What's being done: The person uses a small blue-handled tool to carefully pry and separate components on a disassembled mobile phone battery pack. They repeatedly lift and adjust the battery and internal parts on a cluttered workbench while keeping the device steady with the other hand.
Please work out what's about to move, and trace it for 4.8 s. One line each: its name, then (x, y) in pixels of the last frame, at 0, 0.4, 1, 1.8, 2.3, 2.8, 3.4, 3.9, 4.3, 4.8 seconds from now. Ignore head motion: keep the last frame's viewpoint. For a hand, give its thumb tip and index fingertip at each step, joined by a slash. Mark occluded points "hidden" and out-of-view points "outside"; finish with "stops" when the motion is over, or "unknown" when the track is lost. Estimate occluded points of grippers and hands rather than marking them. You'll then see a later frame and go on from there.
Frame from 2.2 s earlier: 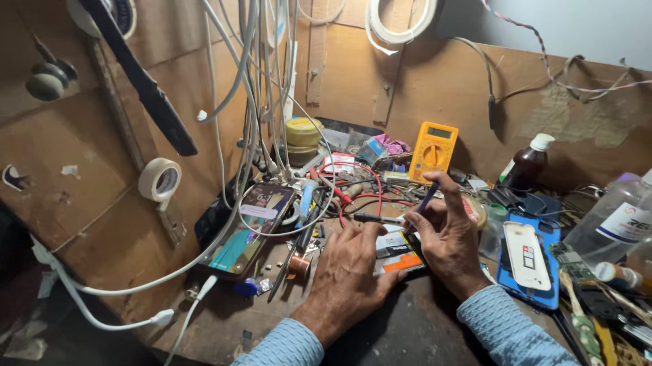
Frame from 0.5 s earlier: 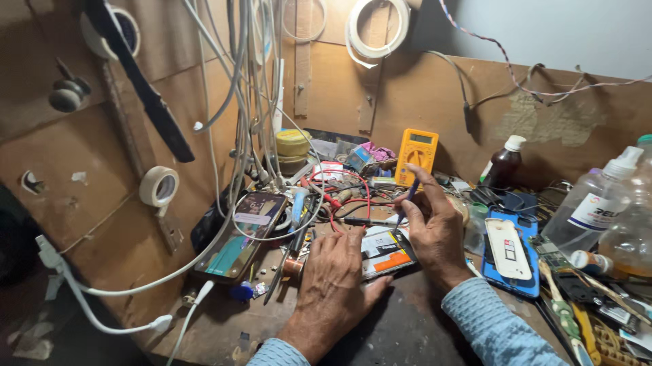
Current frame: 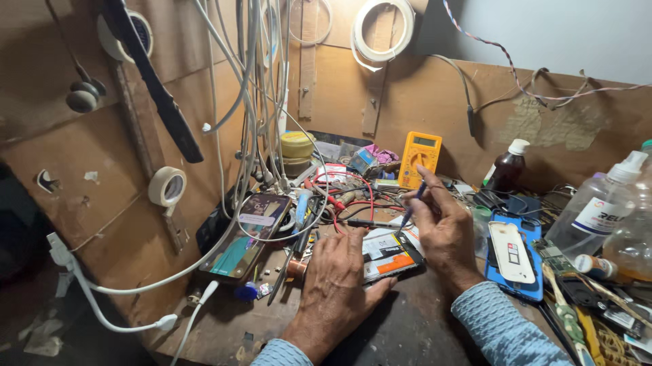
left hand: (389, 283)/(362, 231) (314, 232)/(324, 215) (388, 272)/(371, 235) (390, 276)/(366, 241) (390, 277)/(367, 238) (387, 279)/(367, 239) (385, 273)/(373, 234) (387, 270)/(373, 228) stops

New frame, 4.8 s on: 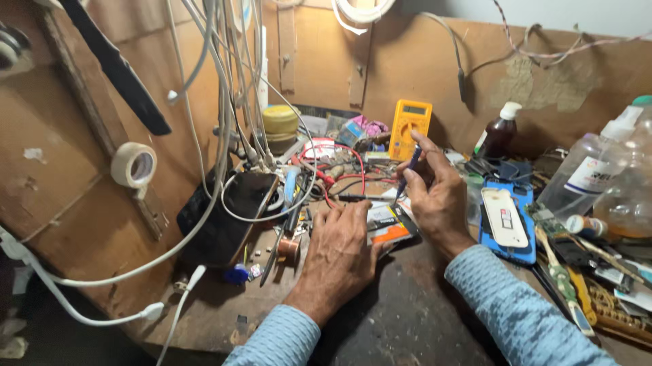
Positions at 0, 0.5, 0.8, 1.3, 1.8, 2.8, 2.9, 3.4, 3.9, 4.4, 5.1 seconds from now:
small blue-handled screwdriver: (407, 173) (417, 176) (428, 176) (420, 178) (416, 179) (412, 176) stops
right hand: (401, 174)/(409, 133) (411, 180)/(427, 137) (423, 178)/(443, 137) (413, 179)/(428, 143) (411, 176)/(424, 145) (403, 176)/(419, 142) (401, 178)/(417, 141) (397, 186)/(413, 142) (399, 183)/(416, 144) (400, 175)/(408, 141) (402, 178)/(409, 140)

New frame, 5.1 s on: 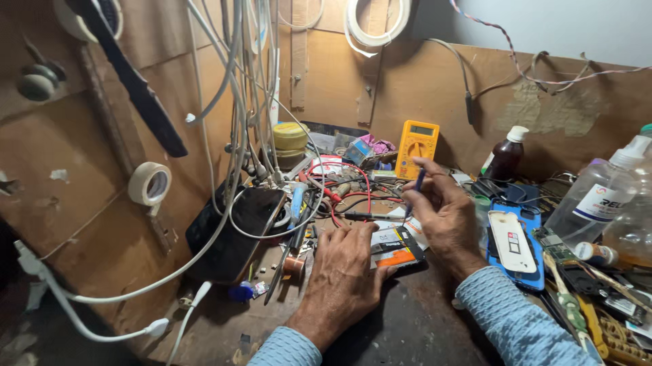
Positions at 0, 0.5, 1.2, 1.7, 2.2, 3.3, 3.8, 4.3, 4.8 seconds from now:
small blue-handled screwdriver: (415, 193) (416, 196) (415, 196) (417, 196) (417, 197) (420, 194) (425, 195) (426, 197) (449, 210)
right hand: (408, 196)/(416, 160) (413, 195)/(417, 159) (404, 203)/(418, 164) (411, 191)/(421, 161) (413, 187)/(419, 158) (411, 191)/(423, 160) (416, 200)/(435, 159) (422, 199)/(442, 162) (442, 211)/(471, 173)

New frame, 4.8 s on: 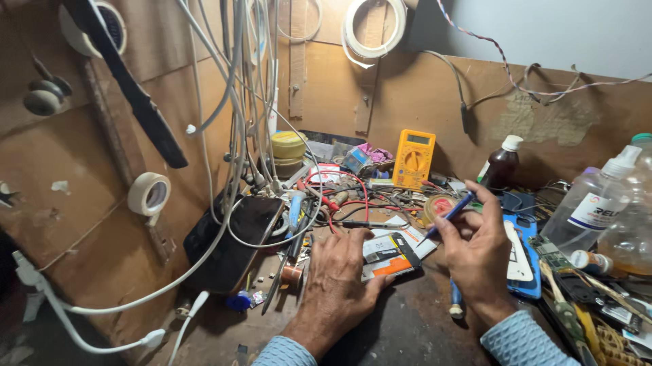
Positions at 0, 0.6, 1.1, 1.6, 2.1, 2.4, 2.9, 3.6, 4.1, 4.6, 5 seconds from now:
small blue-handled screwdriver: (446, 219) (438, 222) (429, 222) (432, 223) (430, 219) stops
right hand: (439, 219)/(467, 182) (430, 224)/(453, 187) (417, 226)/(438, 186) (418, 234)/(441, 188) (418, 229)/(434, 185) (423, 218)/(430, 183) (425, 217)/(429, 187) (426, 216)/(432, 182) stops

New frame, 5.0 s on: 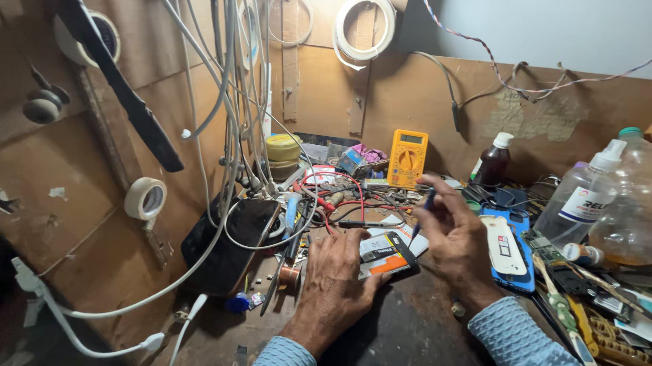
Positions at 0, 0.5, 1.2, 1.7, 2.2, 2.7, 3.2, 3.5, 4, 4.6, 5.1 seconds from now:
small blue-handled screwdriver: (422, 216) (423, 214) (455, 216) (467, 246) (468, 249) (472, 249) (473, 249) (473, 249) (473, 249) (473, 250) (481, 242)
opened phone with orange and white battery: (374, 257) (374, 257) (373, 257) (369, 255) (365, 256) (391, 254) (392, 260) (391, 260) (389, 259) (380, 249) (368, 270)
left hand: (383, 277)/(365, 232) (383, 279)/(365, 237) (386, 276)/(365, 236) (380, 279)/(355, 227) (377, 273)/(354, 226) (408, 258)/(418, 239) (396, 259)/(423, 247) (395, 259)/(419, 248) (396, 256)/(418, 244) (384, 253)/(386, 211) (381, 275)/(359, 238)
right hand: (420, 213)/(426, 181) (416, 218)/(426, 175) (454, 219)/(476, 177) (461, 249)/(479, 210) (465, 249)/(488, 211) (471, 250)/(499, 213) (472, 249)/(502, 215) (471, 248)/(501, 214) (471, 248)/(499, 215) (472, 250)/(500, 217) (475, 242)/(500, 210)

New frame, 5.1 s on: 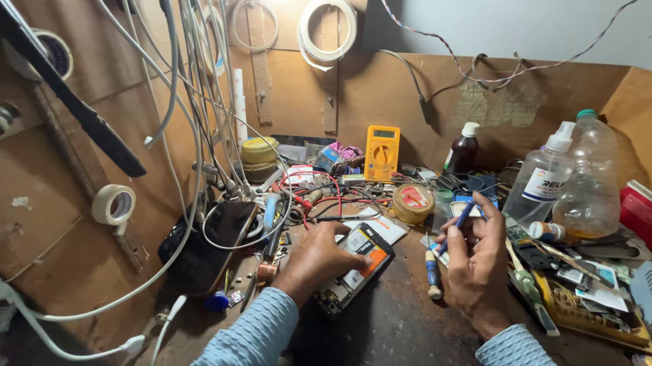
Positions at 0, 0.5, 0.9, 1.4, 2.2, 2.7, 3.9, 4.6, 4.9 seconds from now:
small blue-handled screwdriver: (455, 228) (412, 232) (403, 234) (434, 247) (431, 210) (423, 223) (419, 221) (415, 218) (414, 214)
left hand: (365, 267)/(343, 234) (377, 279)/(347, 237) stops
right hand: (450, 228)/(471, 195) (395, 245)/(403, 241) (394, 247)/(404, 241) (427, 260)/(438, 245) (421, 208)/(427, 200) (417, 221)/(437, 194) (412, 223)/(427, 187) (410, 216)/(423, 183) (410, 217)/(423, 179)

